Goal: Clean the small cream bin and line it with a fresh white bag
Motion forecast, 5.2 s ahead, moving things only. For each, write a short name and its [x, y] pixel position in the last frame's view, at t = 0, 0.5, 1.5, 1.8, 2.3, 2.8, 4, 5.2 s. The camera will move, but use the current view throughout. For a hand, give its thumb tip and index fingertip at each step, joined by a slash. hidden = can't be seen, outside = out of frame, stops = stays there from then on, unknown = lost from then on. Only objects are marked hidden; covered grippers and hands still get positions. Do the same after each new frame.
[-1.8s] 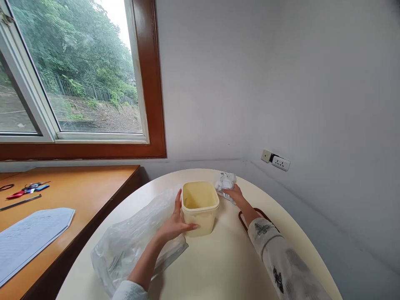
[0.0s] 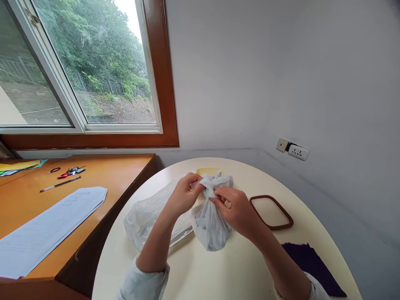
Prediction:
white plastic bag with crumpled paper: [211, 213] [215, 209] [213, 209] [215, 211] [218, 210] [217, 209] [214, 213] [215, 213]
left hand: [206, 183]/[206, 188] [210, 189]/[208, 185] [208, 181]/[208, 183] [210, 180]/[206, 183] [216, 183]/[211, 184] [212, 183]/[210, 183] [206, 179]/[206, 183] [202, 174]/[199, 178]
right hand: [215, 198]/[217, 207] [217, 196]/[217, 193] [220, 195]/[214, 192] [222, 197]/[215, 191] [222, 193]/[217, 194] [223, 198]/[218, 195] [220, 198]/[212, 199] [221, 197]/[224, 196]

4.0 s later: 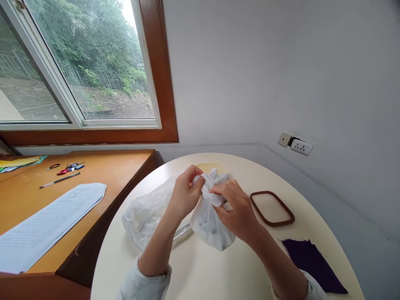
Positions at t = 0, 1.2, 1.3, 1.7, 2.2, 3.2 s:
white plastic bag with crumpled paper: [212, 213] [212, 213] [213, 214] [217, 212] [206, 200] [213, 217]
left hand: [204, 176]/[204, 180] [200, 171]/[197, 175] [200, 170]/[196, 175] [207, 174]/[201, 177] [195, 170]/[193, 169] [207, 201]/[205, 213]
right hand: [218, 196]/[210, 197] [220, 195]/[222, 194] [219, 196]/[220, 191] [224, 191]/[228, 196] [231, 187]/[229, 173] [270, 179]/[277, 186]

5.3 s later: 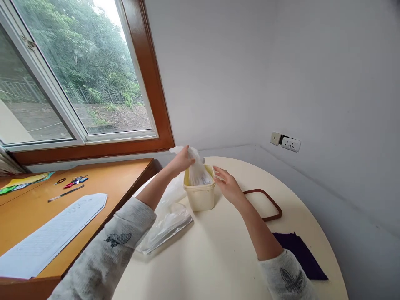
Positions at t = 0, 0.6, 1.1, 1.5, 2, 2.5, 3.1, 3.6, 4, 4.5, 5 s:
small cream bin: [200, 190] [200, 191] [204, 205] [206, 223] stops
white plastic bag with crumpled paper: [196, 169] [196, 172] [199, 188] [200, 201] [197, 190] [199, 187] [203, 188] [206, 189] [208, 189] [179, 185] [158, 176]
left hand: [195, 161]/[191, 146] [196, 176]/[195, 162] [195, 195]/[194, 176] [179, 181]/[185, 175] [172, 167]/[177, 162] [171, 181]/[170, 182] [180, 189]/[181, 190] [184, 199]/[186, 199] [193, 203]/[192, 205] [151, 152]/[148, 157] [136, 145]/[140, 144]
right hand: [214, 177]/[212, 166] [208, 185]/[206, 182] [211, 204]/[212, 205] [216, 195]/[213, 197] [197, 174]/[195, 176] [220, 165]/[215, 166] [229, 167]/[223, 157] [230, 174]/[228, 168] [239, 167]/[234, 168] [215, 190]/[212, 193] [206, 179]/[204, 175]

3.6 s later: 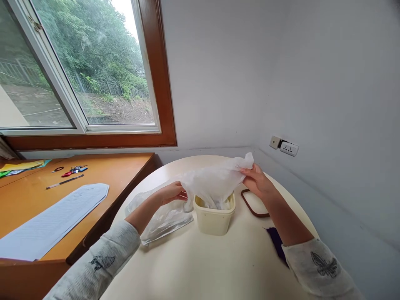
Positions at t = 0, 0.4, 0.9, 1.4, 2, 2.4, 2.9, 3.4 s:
white plastic bag with crumpled paper: [214, 182] [216, 182] [192, 176] [184, 163] [213, 207] [218, 196] [213, 187] [212, 192]
left hand: [192, 191]/[192, 191] [199, 196]/[197, 197] [167, 144]/[163, 148] [163, 135]/[167, 134] [230, 216]/[238, 206] [211, 182]/[229, 171] [195, 171]/[193, 145] [166, 200]/[196, 181]
right hand: [239, 169]/[237, 164] [248, 163]/[242, 164] [223, 183]/[220, 186] [216, 173]/[213, 169] [227, 146]/[223, 151] [222, 183]/[218, 159] [255, 170]/[248, 172] [268, 180]/[260, 181]

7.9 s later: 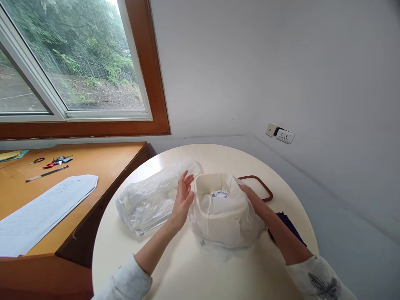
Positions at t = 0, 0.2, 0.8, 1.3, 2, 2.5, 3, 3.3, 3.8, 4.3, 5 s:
brown square bin rim: [256, 188] [256, 188] [256, 188] [256, 188] [256, 188] [256, 188] [256, 188] [254, 188] [248, 164] [220, 185] [219, 187]
left hand: [192, 190]/[188, 172] [203, 214]/[188, 171] [220, 226]/[189, 181] unknown

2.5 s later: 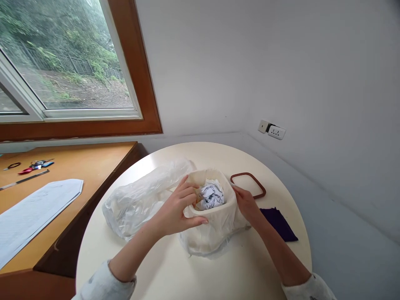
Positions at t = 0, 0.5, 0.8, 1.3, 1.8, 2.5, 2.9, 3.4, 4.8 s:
brown square bin rim: [248, 186] [248, 186] [247, 186] [235, 165] [199, 194] [202, 193] [208, 190] [206, 185] [205, 184]
left hand: [207, 222]/[198, 213] [209, 221]/[206, 209] [207, 221]/[187, 178] [199, 228]/[182, 185] [187, 210]/[182, 177] [195, 200]/[195, 174] [197, 199]/[197, 174] [199, 202]/[201, 178] [204, 212]/[214, 195]
right hand: [230, 190]/[222, 188] [253, 198]/[244, 193] [254, 198]/[248, 199] [248, 181]/[240, 176] [220, 211]/[207, 211] [217, 213]/[207, 203] [236, 187]/[225, 174] [239, 192]/[225, 178] [233, 197]/[221, 180]

